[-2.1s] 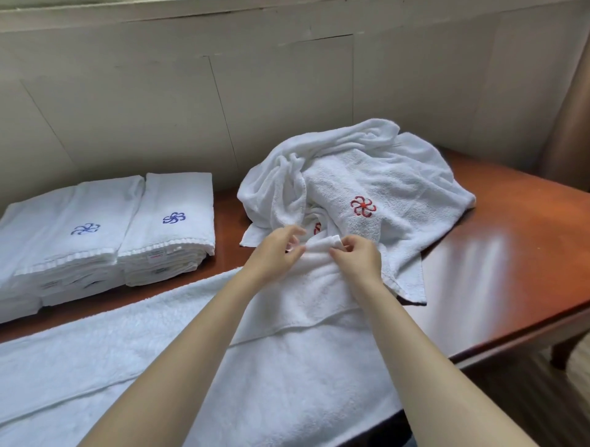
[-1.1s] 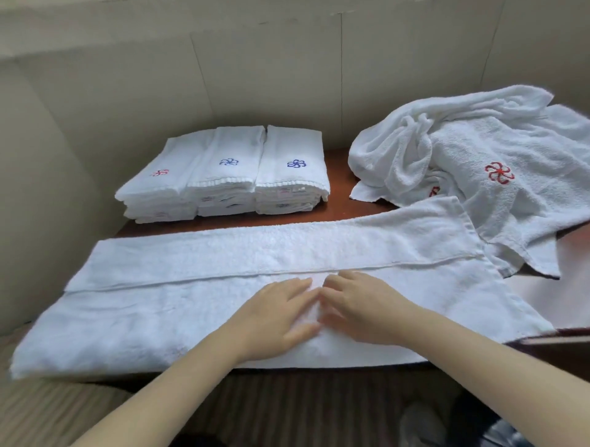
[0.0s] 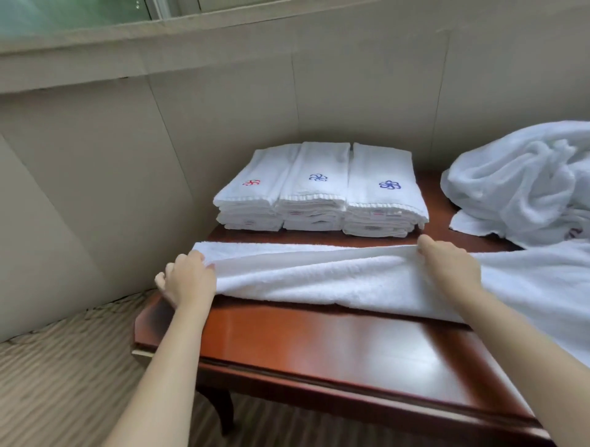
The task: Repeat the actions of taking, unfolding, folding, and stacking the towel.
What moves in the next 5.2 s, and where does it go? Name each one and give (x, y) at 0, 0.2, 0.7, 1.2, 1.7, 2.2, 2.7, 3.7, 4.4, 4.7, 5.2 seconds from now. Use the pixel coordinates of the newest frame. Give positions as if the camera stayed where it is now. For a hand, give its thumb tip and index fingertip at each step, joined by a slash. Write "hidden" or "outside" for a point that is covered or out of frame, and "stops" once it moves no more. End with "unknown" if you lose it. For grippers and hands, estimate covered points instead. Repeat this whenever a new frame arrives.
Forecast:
white towel with purple flower: (406, 281) (404, 277) (374, 275) (366, 276) (390, 279) (374, 283) (360, 274) (384, 278) stops
left hand: (199, 266)/(198, 258) (185, 275)/(176, 255) (181, 265)/(183, 271) (183, 260)/(182, 270) (182, 261)/(173, 260) (375, 262)/(367, 253) (409, 258)/(400, 245) (348, 253)/(323, 237) (254, 248)/(262, 241) (252, 241)/(260, 235) (198, 261)/(182, 269)
right hand: (431, 256)/(427, 254) (432, 253)/(427, 256) (294, 252)/(297, 250) (300, 244)/(306, 242) (317, 265)/(314, 249) (447, 288)/(459, 282) (556, 273)/(540, 247) (436, 276)/(429, 238) (389, 272)/(393, 270) (364, 271)/(361, 261) (347, 284)/(339, 262)

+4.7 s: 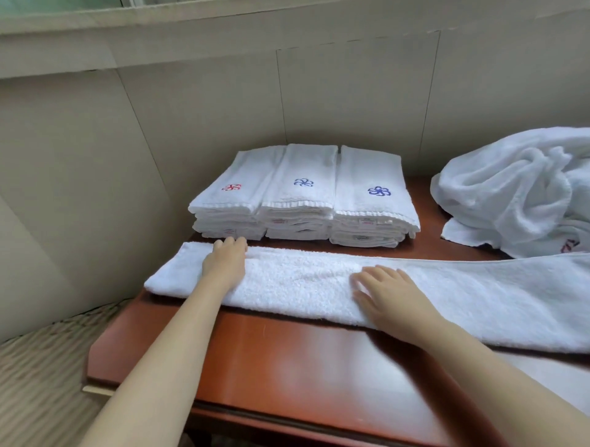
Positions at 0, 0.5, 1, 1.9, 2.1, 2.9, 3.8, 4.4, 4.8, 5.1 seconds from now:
white towel with purple flower: (369, 290) (373, 290) (389, 293) (453, 287) (465, 294) (396, 295) (417, 294) (418, 229) (414, 241) (401, 270)
left hand: (231, 253)/(240, 246) (170, 276)/(152, 284) (168, 265)/(153, 274) (333, 258)/(333, 251) (357, 265)/(343, 288) (311, 276)/(289, 271) (326, 251)/(319, 244) (355, 132)/(422, 137) (375, 100)/(375, 104) (371, 181)/(369, 175)
right hand: (353, 288)/(350, 276) (335, 304)/(326, 277) (339, 319)/(331, 292) (529, 269)/(512, 253) outside/(581, 265) (516, 288)/(520, 268) (385, 332)/(393, 254) (484, 102)/(452, 120) (480, 99)/(476, 121) (456, 192)/(451, 198)

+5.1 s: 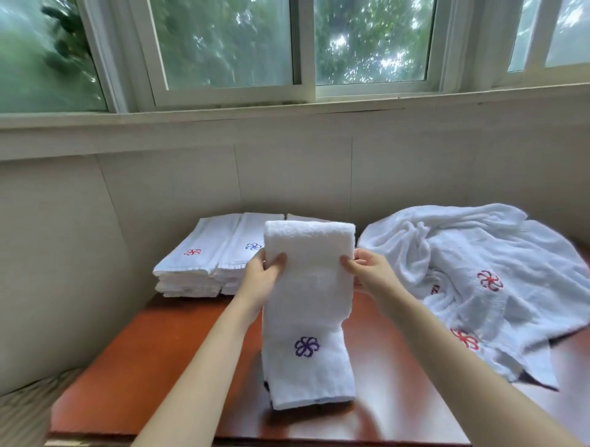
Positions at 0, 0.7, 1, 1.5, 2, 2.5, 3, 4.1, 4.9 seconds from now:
white towel with purple flower: (308, 313) (309, 247) (312, 265) (307, 257) (302, 252) (302, 242) stops
white towel with red flower: (512, 272) (512, 272) (512, 272) (512, 272) (512, 272) (512, 272) (512, 272) (507, 280) (466, 273)
left hand: (285, 254)/(286, 249) (288, 185)/(285, 190) (289, 231)/(282, 225) (290, 224)/(282, 224) (289, 231)/(279, 226) (287, 251)/(271, 244) (281, 270)/(275, 262) (407, 309)/(407, 309) (420, 254)/(459, 277)
right hand: (339, 259)/(337, 263) (328, 184)/(325, 190) (319, 232)/(321, 230) (321, 231)/(324, 217) (320, 233)/(323, 231) (313, 249)/(317, 244) (350, 270)/(349, 273) (491, 294)/(491, 292) (445, 282)/(453, 280)

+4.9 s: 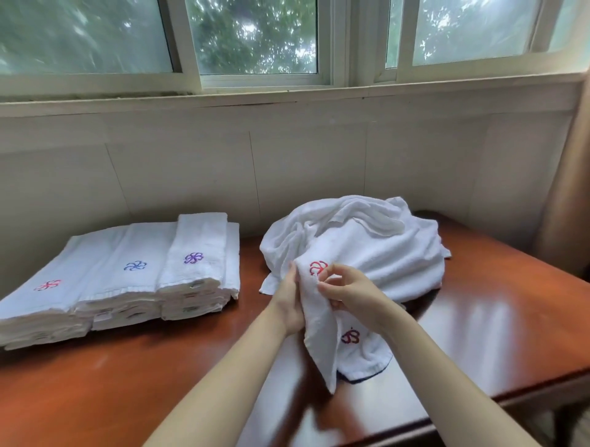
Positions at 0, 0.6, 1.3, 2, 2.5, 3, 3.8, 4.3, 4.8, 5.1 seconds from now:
white towel with red flower: (355, 263) (290, 316) (171, 410) (165, 418) (173, 330) (158, 318) (180, 435) (183, 410) (175, 424) (182, 430)
left hand: (298, 257)/(333, 275) (131, 331)/(125, 303) (43, 396)/(65, 385) (43, 411)/(58, 408) (43, 283)/(20, 279) (19, 371)/(22, 351) (121, 397)/(118, 378) (90, 362)/(93, 348) (100, 373)/(102, 368) (79, 372)/(88, 364)
right hand: (315, 286)/(320, 284) (271, 327)/(265, 330) (229, 357)/(241, 361) (277, 357)/(271, 356) (281, 216)/(282, 218) (300, 280)/(302, 281) (250, 371)/(275, 369) (264, 333)/(251, 310) (273, 344)/(256, 338) (281, 327)/(281, 328)

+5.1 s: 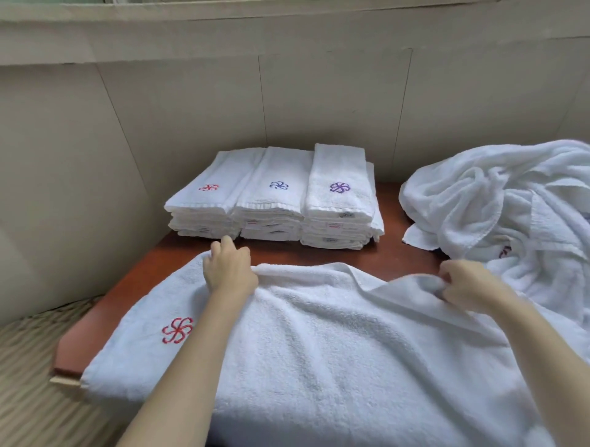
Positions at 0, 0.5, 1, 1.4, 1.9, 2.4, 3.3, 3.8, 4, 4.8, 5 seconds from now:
white towel with red flower: (341, 355) (350, 342) (347, 338) (340, 322) (352, 339) (342, 337) (336, 333) (330, 333) (335, 338) stops
left hand: (239, 268)/(246, 263) (219, 238)/(215, 245) (207, 243)/(206, 240) (212, 223)/(211, 216) (175, 289)/(182, 284) (174, 310)/(179, 283) (267, 273)/(255, 256) (277, 305)/(273, 280) (293, 371)/(297, 321) (235, 361)/(234, 366) (208, 315)/(206, 328)
right hand: (444, 286)/(448, 287) (515, 240)/(517, 258) (505, 246)/(495, 241) (493, 235)/(486, 240) (522, 276)/(522, 282) (480, 320)/(470, 310) (414, 291)/(414, 273) (376, 324)/(376, 302) (350, 426)/(333, 358) (347, 363)/(363, 355) (356, 371)/(379, 367)

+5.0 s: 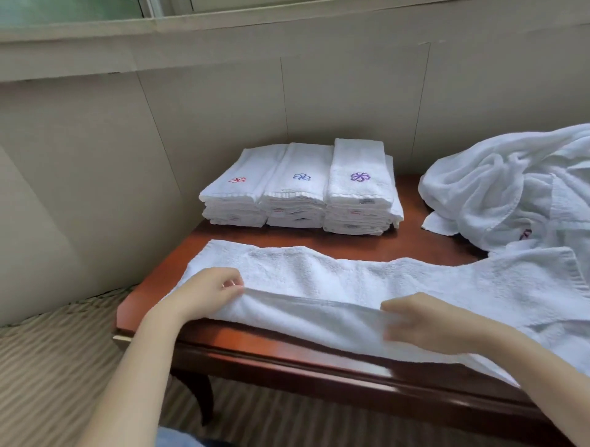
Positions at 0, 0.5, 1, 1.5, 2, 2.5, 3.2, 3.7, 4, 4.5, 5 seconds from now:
white towel with red flower: (355, 309) (363, 292) (352, 283) (354, 282) (356, 278) (358, 281) (362, 285) (365, 283) (359, 285) (357, 292) (365, 288)
left hand: (243, 287)/(242, 297) (232, 256)/(223, 248) (196, 254)/(201, 255) (198, 237)/(204, 237) (201, 248)/(198, 261) (197, 249)/(188, 258) (312, 246)/(312, 241) (335, 255)/(333, 253) (332, 267)/(323, 270) (324, 253)/(317, 263) (317, 256)/(315, 259)
right hand: (378, 335)/(399, 332) (387, 271)/(398, 278) (391, 260)/(392, 266) (391, 261)/(393, 265) (389, 256)/(397, 264) (388, 261)/(398, 265) (547, 261)/(546, 268) (528, 264)/(509, 249) (484, 271)/(482, 272) (511, 259)/(510, 250) (413, 263)/(402, 257)

